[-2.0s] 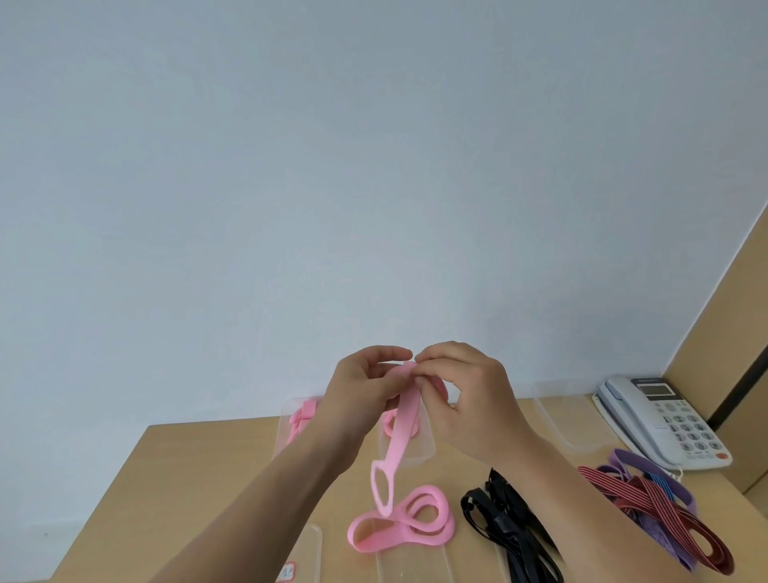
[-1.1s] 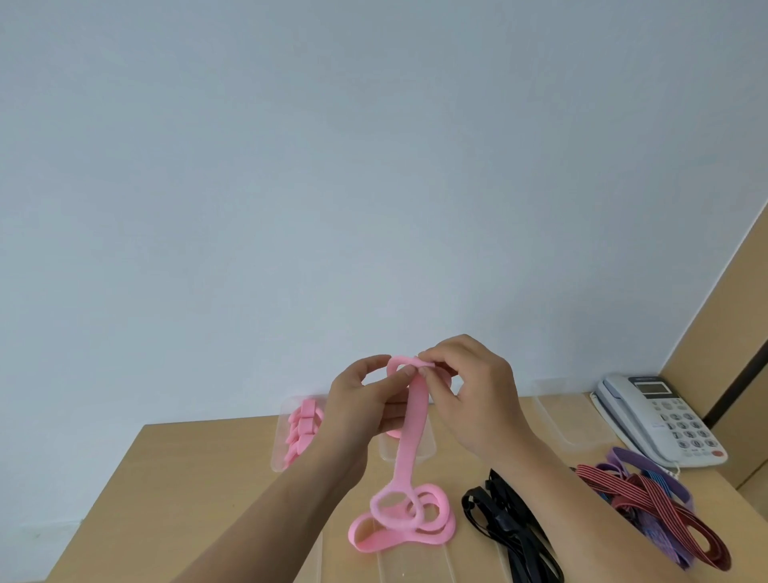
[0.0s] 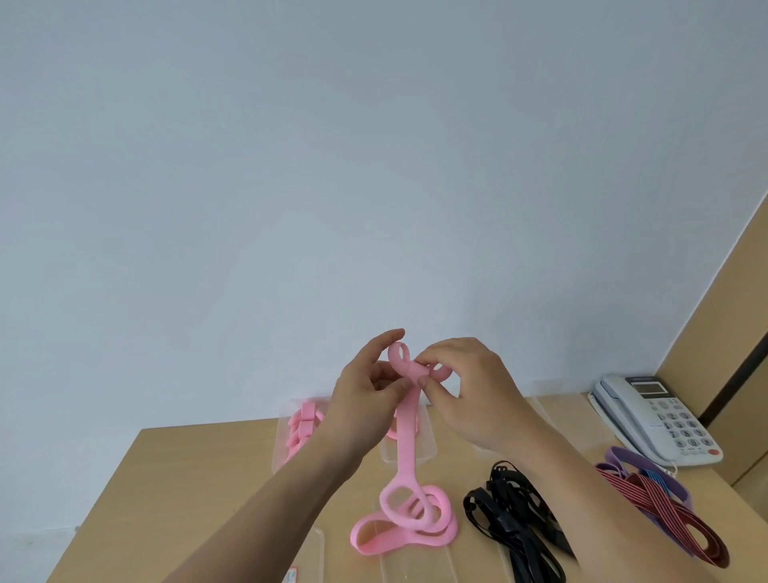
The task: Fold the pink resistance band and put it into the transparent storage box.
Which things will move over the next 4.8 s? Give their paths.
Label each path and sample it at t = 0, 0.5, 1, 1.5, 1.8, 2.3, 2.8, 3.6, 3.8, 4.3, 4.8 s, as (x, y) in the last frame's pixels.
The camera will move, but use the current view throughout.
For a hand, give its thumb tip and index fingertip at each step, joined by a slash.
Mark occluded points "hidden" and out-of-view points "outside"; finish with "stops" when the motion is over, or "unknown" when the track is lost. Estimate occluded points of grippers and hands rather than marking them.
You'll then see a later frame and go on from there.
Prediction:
thin pink resistance band: (407, 423) (413, 413) (412, 416) (416, 426) (410, 417) (420, 427) (421, 432) (419, 426) (424, 418) (420, 414) (415, 411)
left hand: (406, 379)/(408, 335) (417, 366)/(425, 381) (406, 353)/(427, 372) (417, 370)/(421, 370) (410, 374)/(412, 357) (421, 363)/(424, 363) (418, 383)/(414, 372) (423, 404)/(408, 360) (425, 397)/(427, 393) (422, 378)/(435, 387) (417, 384)/(423, 381)
right hand: (425, 378)/(414, 371) (431, 369)/(424, 364) (426, 375)/(421, 372) (427, 370)/(417, 367) (422, 370)/(416, 362) (435, 373)/(430, 368) (429, 388)/(420, 381) (432, 394)/(421, 385) (436, 389)/(427, 376) (438, 389)/(428, 371) (431, 372)/(428, 364)

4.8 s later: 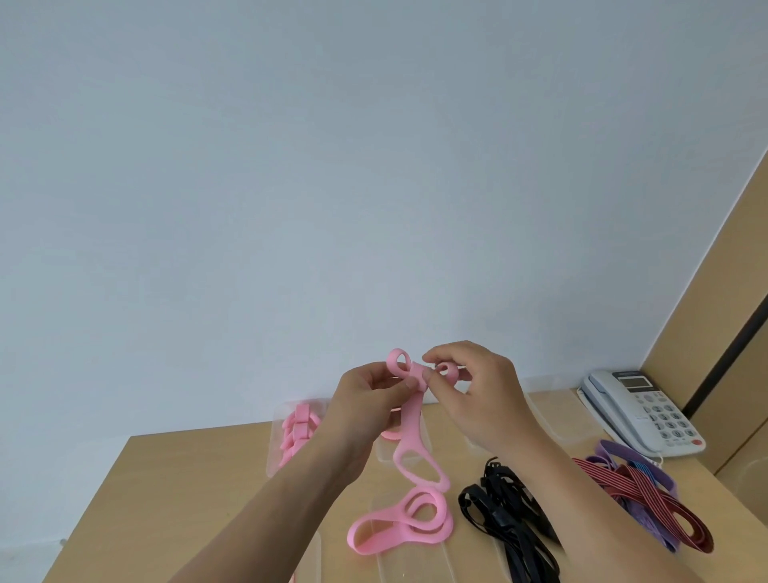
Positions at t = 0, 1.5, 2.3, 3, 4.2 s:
thin pink resistance band: (412, 409) (405, 412) (376, 413) (326, 438) (389, 441)
left hand: (413, 382)/(418, 379) (407, 385)/(410, 373) (374, 381)/(379, 389) (323, 423)/(326, 424) (384, 440)/(389, 431)
right hand: (427, 370)/(423, 363) (409, 377)/(402, 364) (375, 394)/(374, 380) (326, 418)/(324, 405) (393, 442)/(382, 428)

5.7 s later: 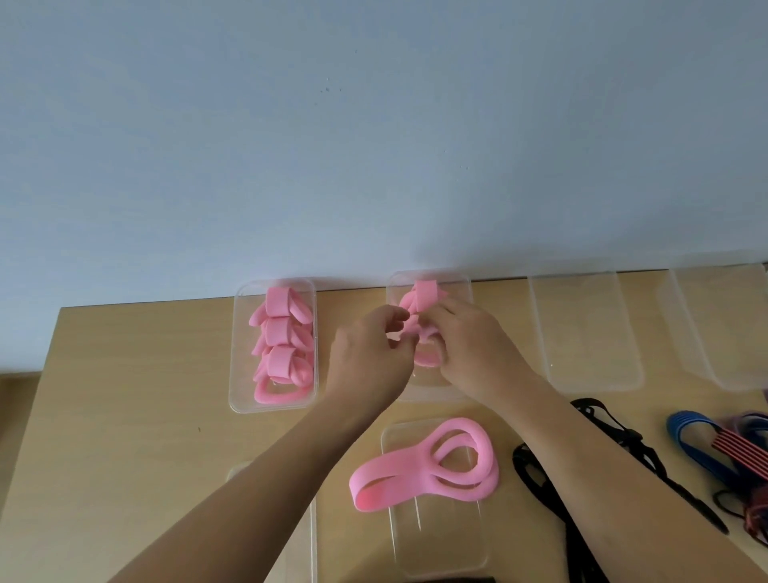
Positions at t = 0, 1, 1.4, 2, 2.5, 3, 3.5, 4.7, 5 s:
thick pink resistance band: (424, 469) (424, 469) (433, 469) outside hidden hidden hidden hidden hidden
left hand: (409, 327)/(407, 310) (383, 400)/(389, 385) (401, 453)/(413, 439) (399, 545)/(406, 540) unknown
right hand: (436, 347)/(424, 332) (474, 398)/(478, 392) (479, 452)/(482, 433) (444, 546)/(426, 563) unknown

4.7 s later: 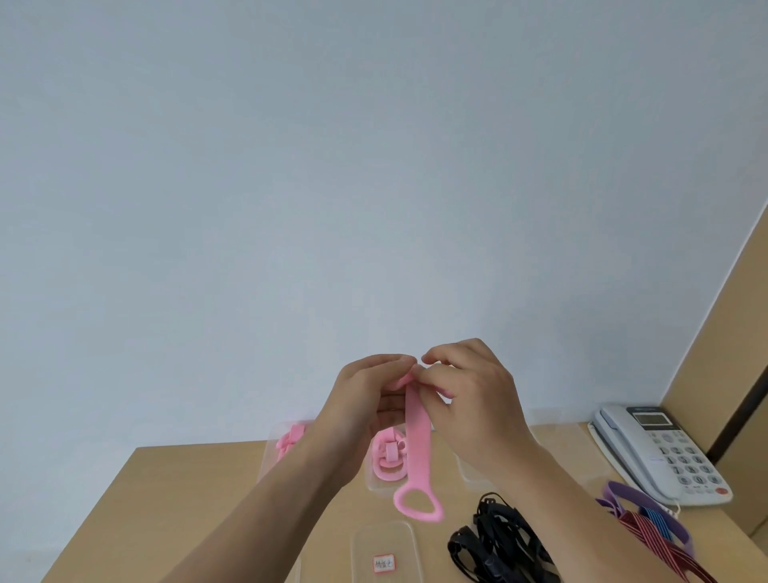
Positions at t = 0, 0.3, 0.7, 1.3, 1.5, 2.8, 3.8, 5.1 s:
thick pink resistance band: (418, 439) (407, 431) (412, 451) (398, 442) (404, 443) (396, 411) (403, 408) (410, 428)
left hand: (411, 367)/(428, 384) (405, 388)/(412, 364) (411, 387)/(407, 359) (407, 376)/(397, 367) (409, 376)/(401, 366) (398, 383)/(401, 344) (404, 345)/(428, 368) (423, 370)/(419, 358)
right hand: (423, 375)/(413, 374) (418, 389)/(401, 390) (414, 378)/(408, 370) (419, 369)/(409, 365) (424, 369)/(411, 362) (420, 375)/(410, 372) (424, 364)/(413, 358) (431, 366)/(426, 367)

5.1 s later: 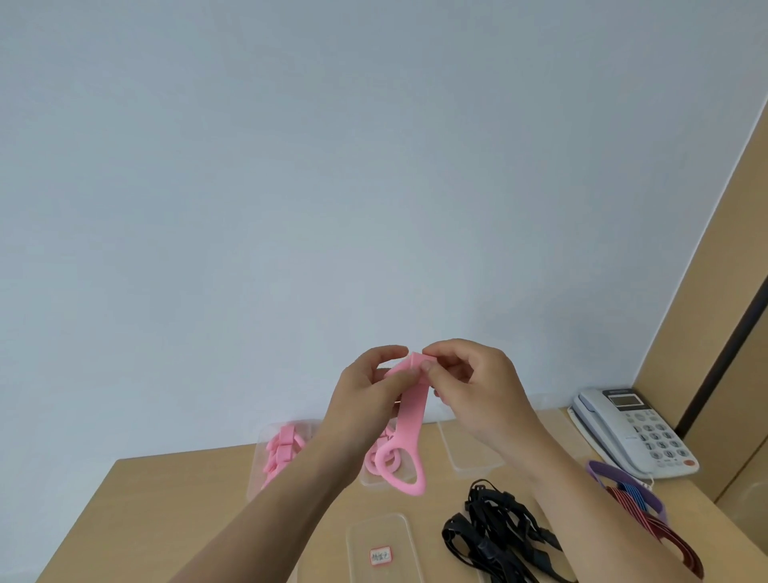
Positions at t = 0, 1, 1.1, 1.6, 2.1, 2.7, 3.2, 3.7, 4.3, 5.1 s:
thick pink resistance band: (409, 418) (410, 416) (409, 412) (407, 416) (400, 417) (376, 422) (353, 416) (323, 435) (365, 430) (387, 454)
left hand: (418, 363)/(412, 351) (410, 364)/(405, 353) (410, 366)/(404, 355) (411, 390)/(401, 355) (394, 406)/(405, 409) (378, 385)/(394, 394) (345, 405)/(360, 388) (315, 406)/(340, 425) (365, 426)/(375, 417) (388, 457)/(390, 444)
right hand: (425, 358)/(420, 359) (420, 379)/(416, 366) (417, 378)/(413, 366) (422, 386)/(409, 377) (413, 389)/(406, 376) (382, 392)/(382, 386) (359, 389)/(350, 383) (325, 412)/(318, 402) (372, 419)/(367, 407) (386, 466)/(385, 443)

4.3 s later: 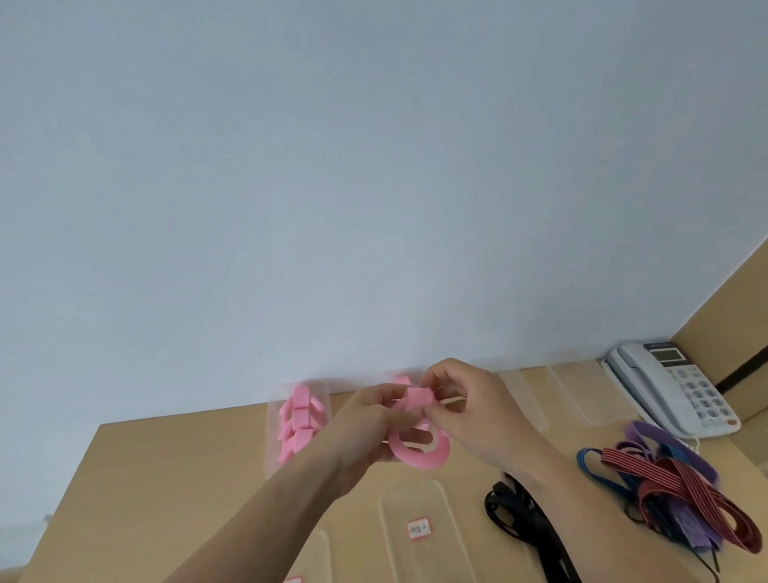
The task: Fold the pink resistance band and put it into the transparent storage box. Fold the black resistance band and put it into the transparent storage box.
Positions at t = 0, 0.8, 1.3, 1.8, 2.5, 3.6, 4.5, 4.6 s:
thick pink resistance band: (419, 418) (426, 426) (412, 429) stops
black resistance band with hooks: (530, 527) (530, 527) (530, 527) (530, 527) (530, 527) (556, 540) outside outside
left hand: (422, 415)/(430, 401) (430, 431)/(429, 414) (387, 425)/(383, 413) (387, 429)/(383, 416) (444, 500)/(441, 467) (524, 557)/(501, 498) outside outside
right hand: (428, 404)/(423, 392) (428, 442)/(424, 414) (421, 443)/(416, 424) (417, 440)/(407, 427) (485, 534)/(488, 493) (578, 534)/(563, 524) outside outside

